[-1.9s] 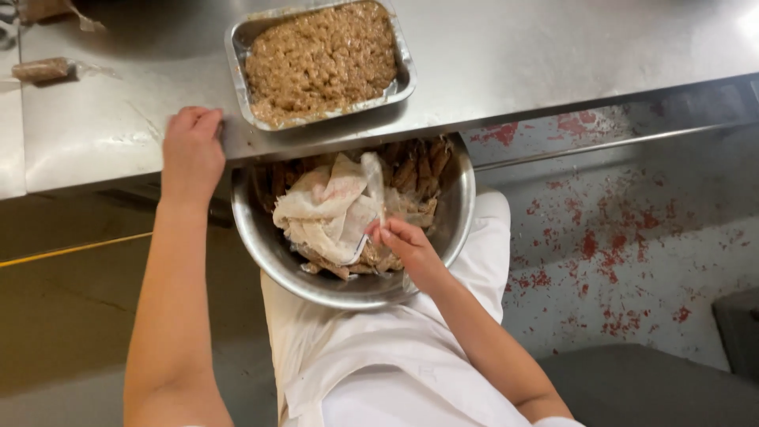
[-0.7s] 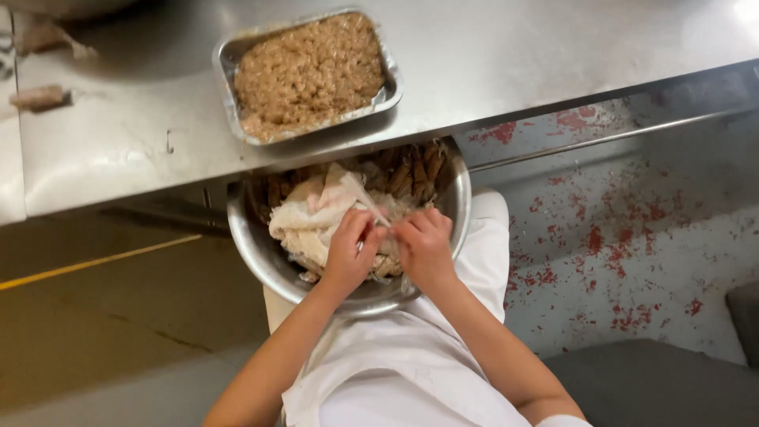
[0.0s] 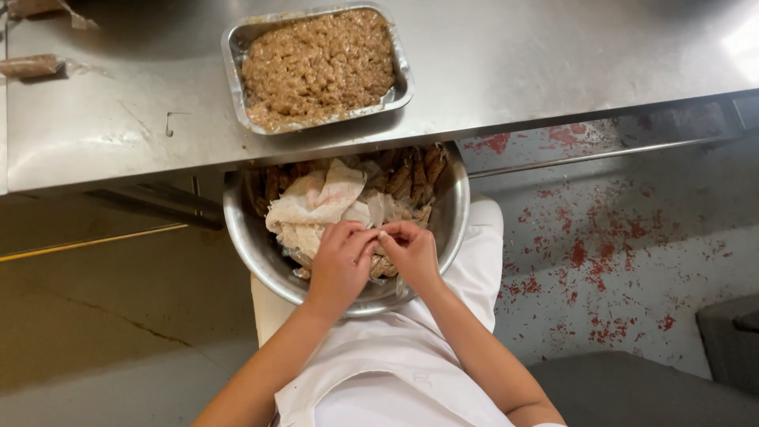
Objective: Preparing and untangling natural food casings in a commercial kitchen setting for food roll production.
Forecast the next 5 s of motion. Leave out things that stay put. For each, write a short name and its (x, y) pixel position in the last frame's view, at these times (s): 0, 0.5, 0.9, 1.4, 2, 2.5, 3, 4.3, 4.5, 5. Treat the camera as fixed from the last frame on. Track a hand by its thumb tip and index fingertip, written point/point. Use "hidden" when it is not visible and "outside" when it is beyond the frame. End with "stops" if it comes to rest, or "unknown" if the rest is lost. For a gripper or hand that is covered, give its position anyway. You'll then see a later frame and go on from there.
stained white cloth: (312, 208) (312, 208) (312, 208) (347, 217) (338, 264) (332, 268) stops
brown roll in translucent casing: (375, 236) (370, 247) (382, 242) (379, 237) (295, 134) outside hidden hidden hidden hidden
brown roll in translucent casing: hidden hidden hidden hidden hidden hidden (401, 207) (391, 247) (445, 223) (454, 207)
left hand: (376, 242)/(377, 234) (366, 253)/(372, 248) (379, 244)/(381, 240) (386, 247)/(378, 235) (313, 202)/(295, 169) (241, 91)/(183, 11) (397, 213)/(401, 210) (385, 246)/(378, 241) (380, 181)/(372, 172) (336, 175)/(338, 136)
right hand: (380, 234)/(377, 230) (374, 249)/(379, 239) (379, 241)/(369, 245) (382, 239)/(377, 246) (364, 240)/(354, 244) (421, 158)/(418, 149) (413, 183)/(403, 184) (394, 244)/(394, 251) (453, 226)/(443, 238) (453, 209)/(446, 215)

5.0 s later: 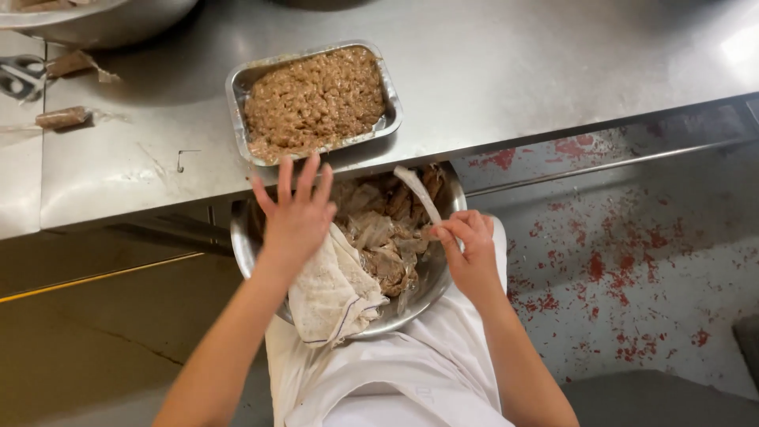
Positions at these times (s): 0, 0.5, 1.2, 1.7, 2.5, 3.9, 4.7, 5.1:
stained white cloth: (332, 288) (332, 288) (332, 288) (332, 288) (332, 288) (344, 276) (325, 268) (325, 268)
brown roll in translucent casing: (440, 227) (355, 256) (362, 248) (365, 244) (370, 258) (352, 248) hidden hidden
left hand: (329, 201)/(328, 165) (340, 231)/(349, 242) (203, 200)/(191, 174) (352, 246)/(362, 235) (365, 257)/(365, 257) (345, 247)/(344, 244) (245, 150)/(234, 111) (379, 224)/(390, 228)
right hand: (439, 228)/(433, 234) (365, 232)/(362, 232) (382, 234)/(380, 238) (370, 237)/(367, 236) (372, 255)/(370, 253) (357, 261)/(352, 257) (407, 221)/(408, 221) (378, 245)/(374, 231)

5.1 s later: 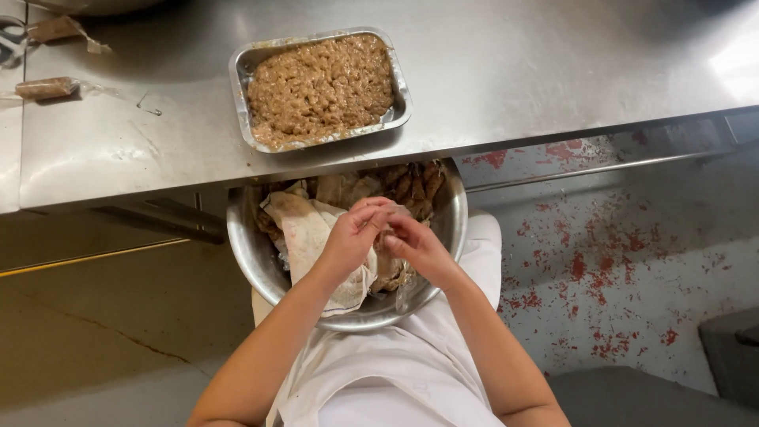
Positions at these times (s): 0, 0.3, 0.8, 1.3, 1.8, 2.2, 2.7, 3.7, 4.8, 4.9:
brown roll in translucent casing: (385, 231) (373, 264) (376, 247) (423, 221) (420, 229) (391, 234) (344, 250) (349, 237) (365, 245) (365, 244)
left hand: (387, 214)/(398, 218) (338, 183)/(348, 203) (364, 243)/(373, 225) (329, 180)/(331, 182) (263, 184)/(276, 138) (253, 198)/(273, 167) (332, 224)/(340, 236) (201, 183)/(171, 141) (289, 194)/(296, 197) (365, 248)/(364, 239)
right hand: (384, 235)/(379, 221) (374, 239)/(368, 250) (368, 238)/(358, 246) (424, 223)/(419, 229) (420, 231)/(416, 235) (387, 232)/(390, 240) (355, 222)/(351, 228) (370, 219)/(365, 223) (380, 235)/(377, 236) (373, 242)/(372, 241)

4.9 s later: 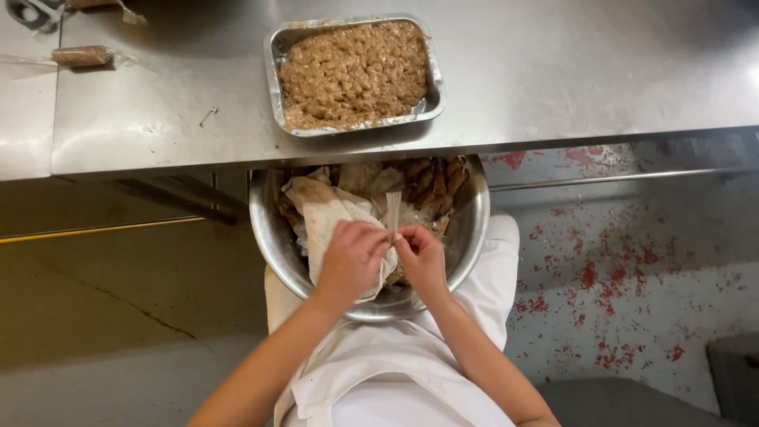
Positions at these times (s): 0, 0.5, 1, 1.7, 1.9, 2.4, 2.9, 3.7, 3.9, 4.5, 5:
stained white cloth: (331, 221) (331, 221) (331, 221) (362, 241) (365, 245) (326, 221) (326, 230) stops
brown roll in translucent casing: (389, 240) (387, 253) (394, 251) (382, 244) (377, 239) (378, 223) hidden hidden hidden hidden hidden
brown roll in translucent casing: hidden hidden hidden hidden hidden hidden hidden (399, 254) (395, 270) (400, 251) (451, 227)
left hand: (390, 243)/(389, 234) (384, 253)/(383, 247) (389, 253)/(390, 252) (374, 238)/(372, 224) (374, 241)/(372, 238) (396, 251)/(380, 202) (374, 208)/(379, 191) (401, 210)/(414, 227) (378, 199)/(386, 218) (386, 252)/(387, 249) (309, 154)/(322, 112)
right hand: (395, 238)/(395, 237) (389, 252)/(391, 242) (400, 249)/(399, 234) (399, 247)/(395, 243) (382, 247)/(379, 251) (387, 217)/(377, 207) (430, 201)/(420, 187) (403, 238)/(393, 227) (400, 249)/(392, 254) (396, 249)/(392, 257) (453, 230)/(443, 243)

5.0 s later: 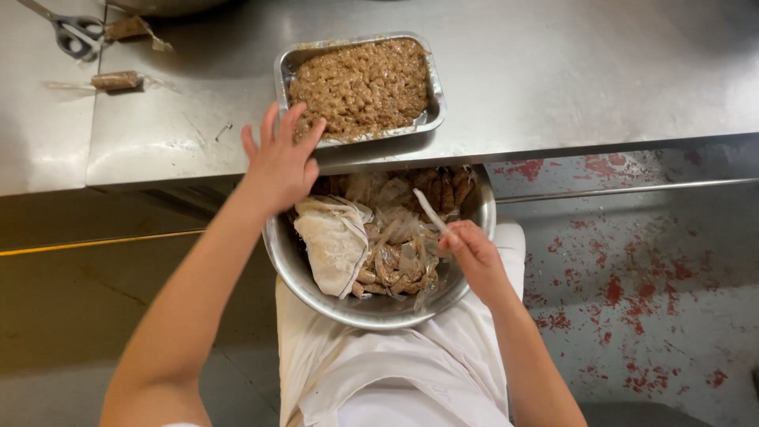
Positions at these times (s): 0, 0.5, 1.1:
brown roll in translucent casing: (447, 234) (368, 229) (383, 255)
left hand: (311, 163)/(324, 124) (377, 247)/(388, 264) (379, 256)/(379, 256)
right hand: (449, 236)/(440, 250) (393, 219)/(387, 224) (386, 252)/(385, 252)

